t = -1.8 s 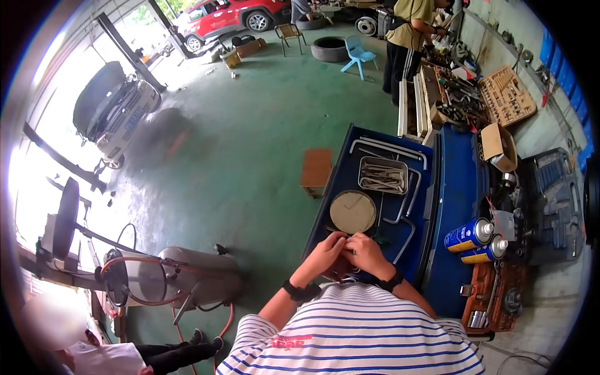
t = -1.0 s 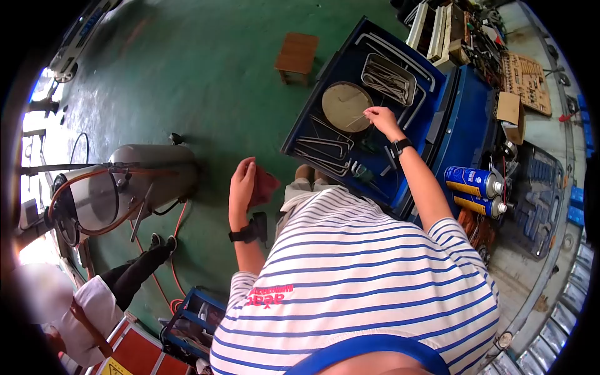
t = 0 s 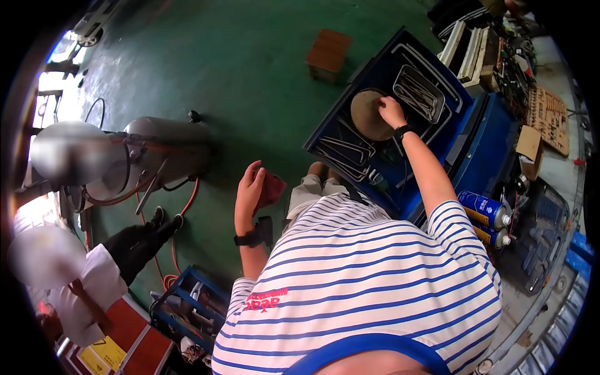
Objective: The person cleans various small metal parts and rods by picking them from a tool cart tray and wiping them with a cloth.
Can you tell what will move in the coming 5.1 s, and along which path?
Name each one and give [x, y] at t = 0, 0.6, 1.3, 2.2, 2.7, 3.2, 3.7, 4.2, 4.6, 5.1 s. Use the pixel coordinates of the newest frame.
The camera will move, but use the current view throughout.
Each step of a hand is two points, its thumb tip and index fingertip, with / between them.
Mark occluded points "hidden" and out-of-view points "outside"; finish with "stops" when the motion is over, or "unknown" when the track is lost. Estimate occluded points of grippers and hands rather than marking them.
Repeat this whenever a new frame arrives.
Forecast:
dark red cloth: [271, 189] [274, 196] [299, 165] [320, 146] [318, 135] [324, 135] [335, 138] [352, 168] [350, 169] [343, 164]
thin silver hex key: hidden hidden [331, 121] [324, 144] [321, 157] [323, 149] [333, 149] [343, 149] [351, 149] [349, 154]
left hand: [262, 169]/[260, 162] [266, 177]/[262, 170] [280, 142]/[292, 138] [307, 131]/[309, 127] [296, 117]/[302, 116] [300, 115]/[309, 116] [319, 118]/[327, 122] [353, 151]/[353, 146] [351, 153]/[348, 149] [340, 152]/[335, 142]
right hand: [379, 104]/[378, 99] [367, 112]/[374, 106] [346, 122]/[344, 123] [327, 166]/[327, 159] [332, 163]/[335, 158] [334, 160]/[337, 153] [338, 157]/[341, 149] [354, 144]/[353, 139] [355, 148]/[357, 144] [362, 156]/[365, 154]

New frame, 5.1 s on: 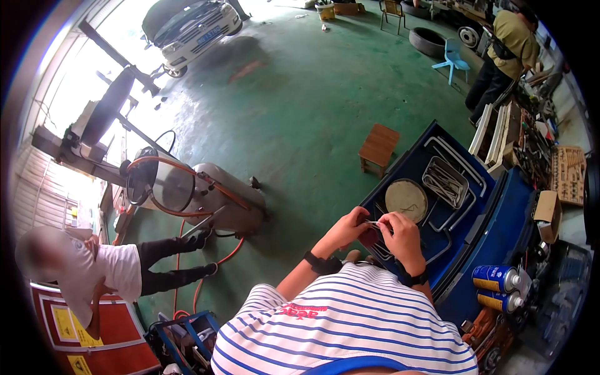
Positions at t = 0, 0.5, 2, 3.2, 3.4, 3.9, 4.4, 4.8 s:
dark red cloth: [369, 234] [364, 239] [328, 231] [327, 240] [329, 239] [329, 239] [329, 239] [337, 236]
thin silver hex key: [373, 223] [370, 227] [404, 194] stops
left hand: [368, 224]/[365, 216] [364, 230]/[366, 221] [325, 210]/[327, 205] [326, 220]/[329, 217] [326, 219]/[329, 216] [326, 219]/[328, 217] [328, 219]/[331, 217] [332, 217]/[336, 213]
right hand: [382, 223]/[385, 222] [380, 235]/[383, 233] [413, 192]/[416, 199] [409, 222]/[412, 219] [406, 223]/[410, 220] [405, 218]/[410, 216] [437, 163]/[438, 162] [373, 213]/[373, 210]

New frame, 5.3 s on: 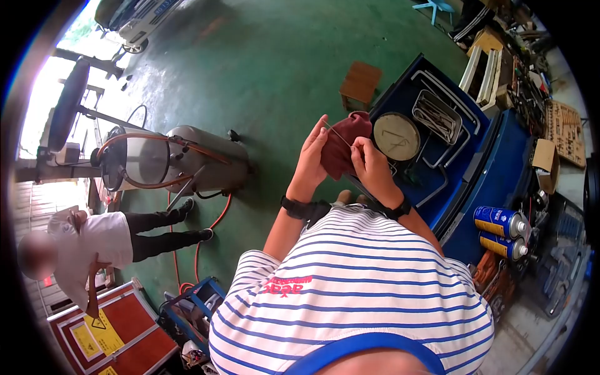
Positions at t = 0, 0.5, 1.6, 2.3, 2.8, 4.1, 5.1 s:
dark red cloth: [343, 143] [336, 147] [330, 169] [355, 184] [339, 155] [346, 172] [339, 179]
long thin hex key: [340, 137] hidden [337, 135] [345, 140] [350, 144] [353, 161] [344, 174]
left hand: [323, 128]/[328, 115] [315, 127]/[313, 113] [318, 140]/[324, 130] [364, 170]/[364, 168] [337, 133]/[341, 126] [357, 139]/[358, 141] [348, 154]/[345, 155]
right hand: [353, 149]/[356, 143] [346, 164]/[348, 158] [351, 154]/[350, 150] [359, 150]/[363, 145] [360, 155]/[366, 151] [369, 164]/[364, 155] [352, 179]/[353, 178]

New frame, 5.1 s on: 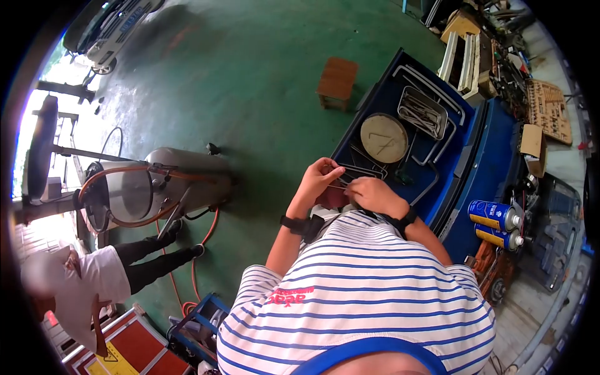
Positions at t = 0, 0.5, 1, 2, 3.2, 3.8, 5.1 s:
dark red cloth: [334, 195] [318, 182] [326, 169] [324, 154] [370, 160] [398, 195] [399, 165]
long thin hex key: [337, 187] [364, 161] [384, 141] stops
thick silver hex key: hidden hidden hidden [422, 102] hidden [430, 172] [416, 162]
left hand: [340, 168]/[337, 169] [315, 153]/[317, 159] [327, 143]/[327, 149] [315, 126]/[323, 137] [361, 116]/[364, 132] [407, 173]/[406, 164] [390, 119]/[397, 125]
right hand: [348, 194]/[348, 192] [395, 138]/[396, 149] [410, 118]/[413, 116] [424, 102]/[425, 100] [441, 162]/[445, 162] [443, 176]/[438, 170] [430, 182]/[433, 177]

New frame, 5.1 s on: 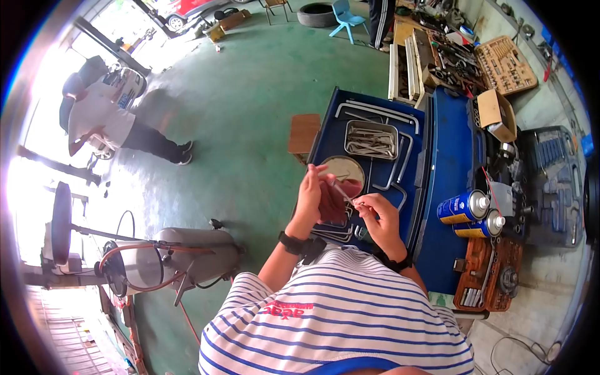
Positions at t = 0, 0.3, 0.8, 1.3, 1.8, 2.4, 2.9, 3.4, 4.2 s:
dark red cloth: [336, 201] [343, 211] [320, 193] [340, 228] [301, 226] [279, 224] [280, 222] [280, 221] [306, 224]
thick silver hex key: [343, 193] [353, 196] [368, 201] [364, 185] [394, 94] [389, 137] hidden hidden hidden
left hand: [310, 165]/[326, 166] [339, 181]/[343, 181] [364, 202]/[366, 174] [354, 207]/[350, 195] [300, 206]/[299, 199] [305, 208]/[306, 204] [305, 207]/[305, 201] [305, 207]/[305, 202] [305, 203]/[303, 197]
right hand: [355, 207]/[355, 201] [341, 218]/[338, 205] [367, 201]/[374, 195] [371, 190]/[379, 196] [392, 106]/[382, 115] [384, 144]/[388, 140] [360, 148]/[359, 144] [365, 148]/[361, 143] [362, 123]/[362, 121]

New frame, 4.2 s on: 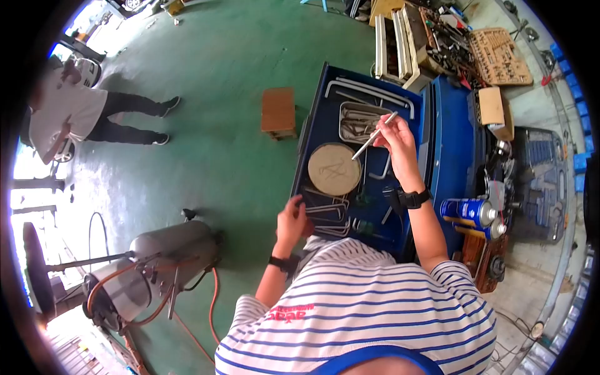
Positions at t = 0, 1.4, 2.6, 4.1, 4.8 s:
dark red cloth: [307, 228] [339, 221] [311, 228] [307, 224] [308, 223]
thick silver hex key: [374, 137] hidden [377, 170] hidden hidden
left hand: [303, 205]/[300, 197] [340, 183]/[338, 178] [303, 207]/[303, 205] [298, 215]/[299, 214] [301, 215]/[301, 214]
right hand: [384, 125]/[381, 119] [346, 212]/[342, 203] [389, 184]/[388, 184] [370, 131]/[370, 129] [356, 113]/[351, 111]

